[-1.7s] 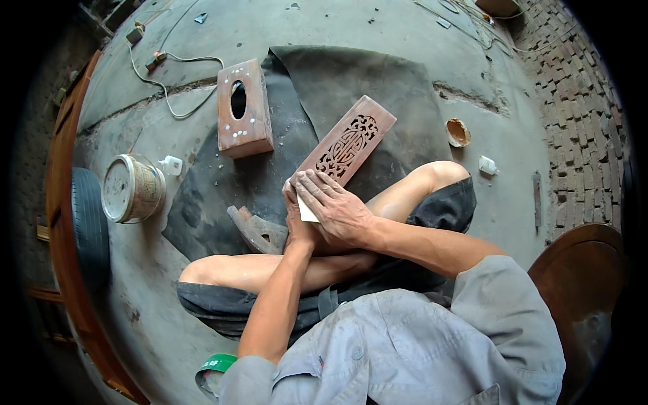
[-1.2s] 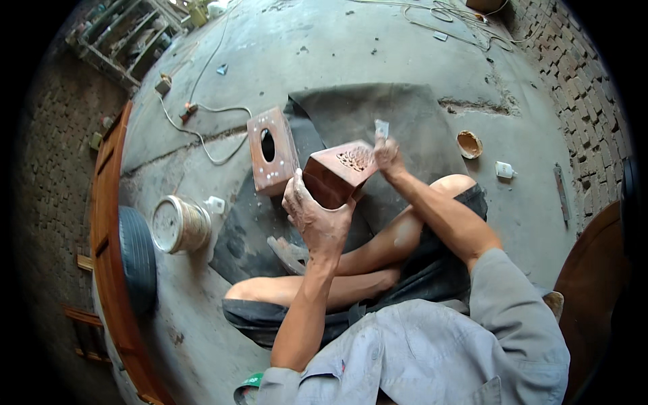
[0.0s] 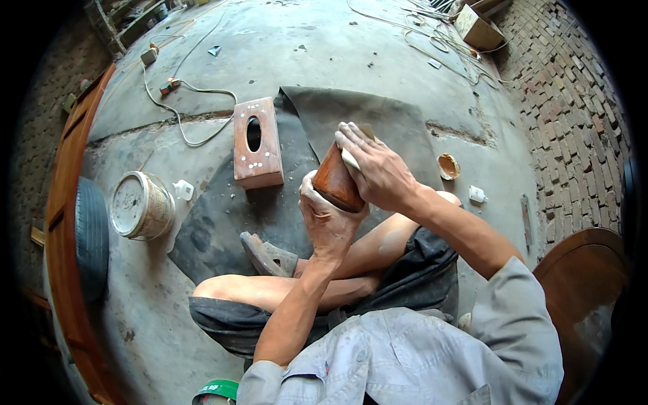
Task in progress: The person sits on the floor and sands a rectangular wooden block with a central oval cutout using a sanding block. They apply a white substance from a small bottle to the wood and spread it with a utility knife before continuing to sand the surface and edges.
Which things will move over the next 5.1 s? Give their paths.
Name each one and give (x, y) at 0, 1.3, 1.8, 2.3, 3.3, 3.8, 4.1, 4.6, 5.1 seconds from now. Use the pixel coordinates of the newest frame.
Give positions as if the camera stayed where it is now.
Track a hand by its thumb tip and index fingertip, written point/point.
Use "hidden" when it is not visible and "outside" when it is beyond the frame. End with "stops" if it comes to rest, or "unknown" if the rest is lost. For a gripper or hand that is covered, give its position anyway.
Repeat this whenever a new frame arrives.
carved wooden tissue box: (340, 176) (342, 172) (336, 169) (340, 169) (342, 170) (343, 169) (348, 165) (352, 169) (342, 162)
folded sandpaper pad: (352, 154) (316, 214) (343, 195) (369, 166) (393, 169) (368, 241) (321, 219) (369, 240) (335, 204)
left hand: (360, 196)/(317, 172) (355, 200)/(311, 175) (358, 198)/(307, 177) (358, 197)/(309, 172) (360, 196)/(312, 171) (354, 195)/(306, 171) (341, 197)/(312, 179) (356, 195)/(313, 171) (354, 199)/(310, 174)
right hand: (350, 182)/(334, 148) (331, 202)/(318, 167) (352, 206)/(346, 170) (362, 196)/(359, 157) (387, 178)/(372, 149) (379, 236)/(351, 206) (343, 226)/(321, 190) (377, 237)/(354, 205) (348, 207)/(338, 170)

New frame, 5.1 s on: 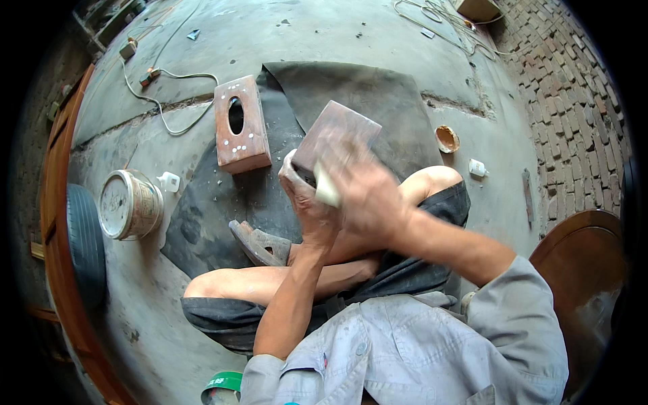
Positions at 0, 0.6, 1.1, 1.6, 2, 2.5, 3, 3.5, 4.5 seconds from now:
carved wooden tissue box: (332, 140) (330, 144) (334, 148) (332, 151) (324, 163) (349, 125) (318, 149) (313, 159) (315, 161)
folded sandpaper pad: (326, 186) (330, 201) (364, 145) (328, 154) (331, 134) (362, 80) (359, 118) (332, 120) (322, 119)
left hand: (348, 179)/(297, 155) (346, 177)/(292, 155) (350, 176)/(298, 153) (356, 179)/(300, 155) (360, 183)/(301, 154) (348, 171)/(311, 136) (320, 191)/(272, 157) (320, 201)/(281, 170) (318, 201)/(280, 173)
right hand: (341, 189)/(328, 149) (346, 193)/(342, 150) (360, 183)/(356, 138) (335, 160)/(325, 119) (329, 164)/(318, 126) (375, 86)/(365, 69) (357, 120)/(352, 103) (333, 134)/(330, 111) (323, 140)/(318, 115)

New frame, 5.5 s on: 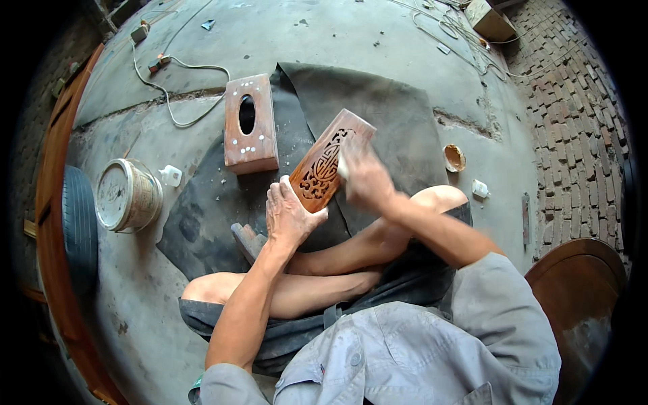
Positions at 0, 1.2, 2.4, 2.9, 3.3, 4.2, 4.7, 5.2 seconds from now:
folded sandpaper pad: (344, 164) (336, 219) (348, 140) (336, 148) (312, 203) (309, 208) (325, 187) (285, 228)
left hand: (320, 212)/(285, 178) (322, 212)/(286, 177) (323, 212)/(286, 176) (328, 210)/(286, 172) (322, 211)/(281, 184) (313, 204)/(285, 188) (315, 203)/(288, 188) (304, 202)/(284, 188)
right hand: (348, 176)/(346, 145) (354, 208)/(336, 181) (346, 144)/(351, 120) (344, 166)/(333, 139) (319, 200)/(296, 178) (323, 201)/(296, 182) (327, 195)/(304, 171) (307, 229)/(286, 200)

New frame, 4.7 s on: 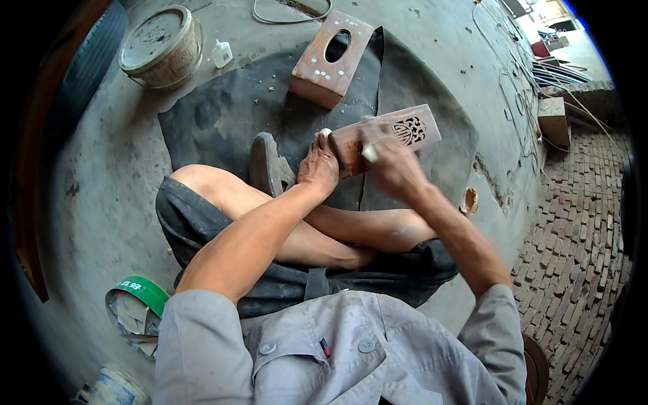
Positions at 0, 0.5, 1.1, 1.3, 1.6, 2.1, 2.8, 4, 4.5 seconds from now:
carved wooden tissue box: (385, 139) (369, 135) (388, 138) (388, 139) (387, 138) (382, 142) (384, 143) (383, 143) (390, 146)
folded sandpaper pad: (370, 152) (311, 167) (348, 152) (346, 159) (346, 187) (388, 151) (365, 189) (371, 179) (389, 156)
left hand: (342, 162)/(325, 134) (331, 155)/(319, 132) (339, 156)/(325, 132) (338, 160)/(323, 131) (337, 156)/(327, 133) (341, 162)/(324, 133) (334, 142)/(324, 132) (334, 151)/(325, 132) (344, 155)/(330, 132)
right hand: (366, 160)/(360, 126) (331, 180)/(330, 141) (357, 160)/(350, 127) (350, 160)/(345, 125) (348, 188)/(344, 149) (377, 164)/(380, 130) (375, 191)/(370, 155) (384, 182)/(374, 151) (378, 165)/(373, 132)

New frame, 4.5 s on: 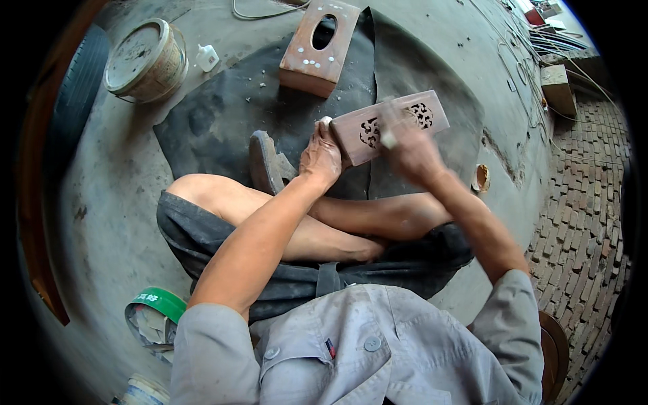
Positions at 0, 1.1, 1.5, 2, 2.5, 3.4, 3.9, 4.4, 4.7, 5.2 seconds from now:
carved wooden tissue box: (388, 127) (364, 128) (374, 124) (374, 123) (376, 125) (375, 124) (378, 128) (388, 127) (383, 139) (375, 165)
folded sandpaper pad: (388, 138) (402, 88) (372, 121) (347, 168) (410, 130) (317, 173) (394, 139) (451, 122) (429, 117) (398, 134)
left hand: (342, 142)/(324, 121) (333, 153)/(316, 119) (337, 151)/(316, 118) (334, 146)/(315, 117) (334, 150)/(319, 122) (330, 141)/(320, 126) (337, 155)/(321, 122) (346, 146)/(327, 122) (369, 163)/(362, 119) (337, 192)/(367, 145)
right hand: (377, 149)/(367, 116) (392, 117)/(400, 103) (366, 148)/(377, 117) (369, 171)/(369, 133) (394, 154)/(392, 120) (342, 172)/(329, 138) (395, 151)/(392, 121) (437, 125)/(437, 111) (432, 115)/(422, 114) (395, 146)/(410, 103)

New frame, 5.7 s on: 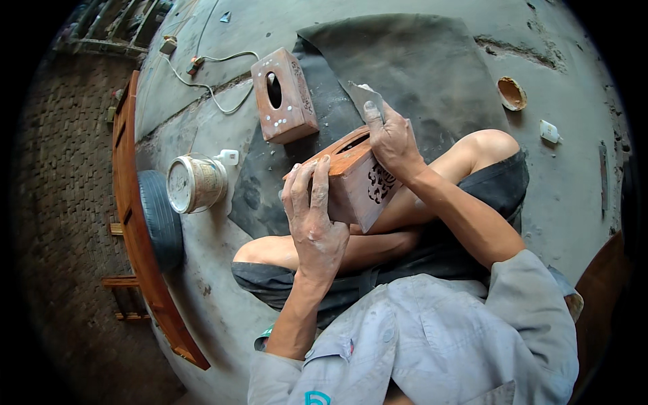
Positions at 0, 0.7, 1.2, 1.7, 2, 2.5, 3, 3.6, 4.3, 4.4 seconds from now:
carved wooden tissue box: (354, 177) (335, 174) (341, 160) (334, 169) (346, 162) (342, 114) (364, 124) (367, 117) (362, 123) (361, 124)
folded sandpaper pad: (362, 98) (356, 85) (308, 171) (345, 147) (360, 144) (425, 89) (416, 97) (404, 79) (368, 79) (384, 84)
left hand: (323, 214)/(323, 159) (312, 196)/(270, 165) (313, 194)/(268, 167) (313, 182)/(288, 142) (319, 170)/(297, 133) (310, 140)/(283, 121) (337, 166)/(345, 151) (337, 133)/(328, 126) (342, 126)/(333, 126) (339, 127)/(330, 128)
right hand: (367, 106)/(366, 92) (360, 112)/(348, 84) (331, 188)/(290, 160) (355, 173)/(320, 137) (376, 157)/(332, 126) (424, 80)/(417, 92) (411, 88)/(404, 100) (409, 94)/(395, 69) (375, 87)/(369, 66) (378, 90)/(374, 68)

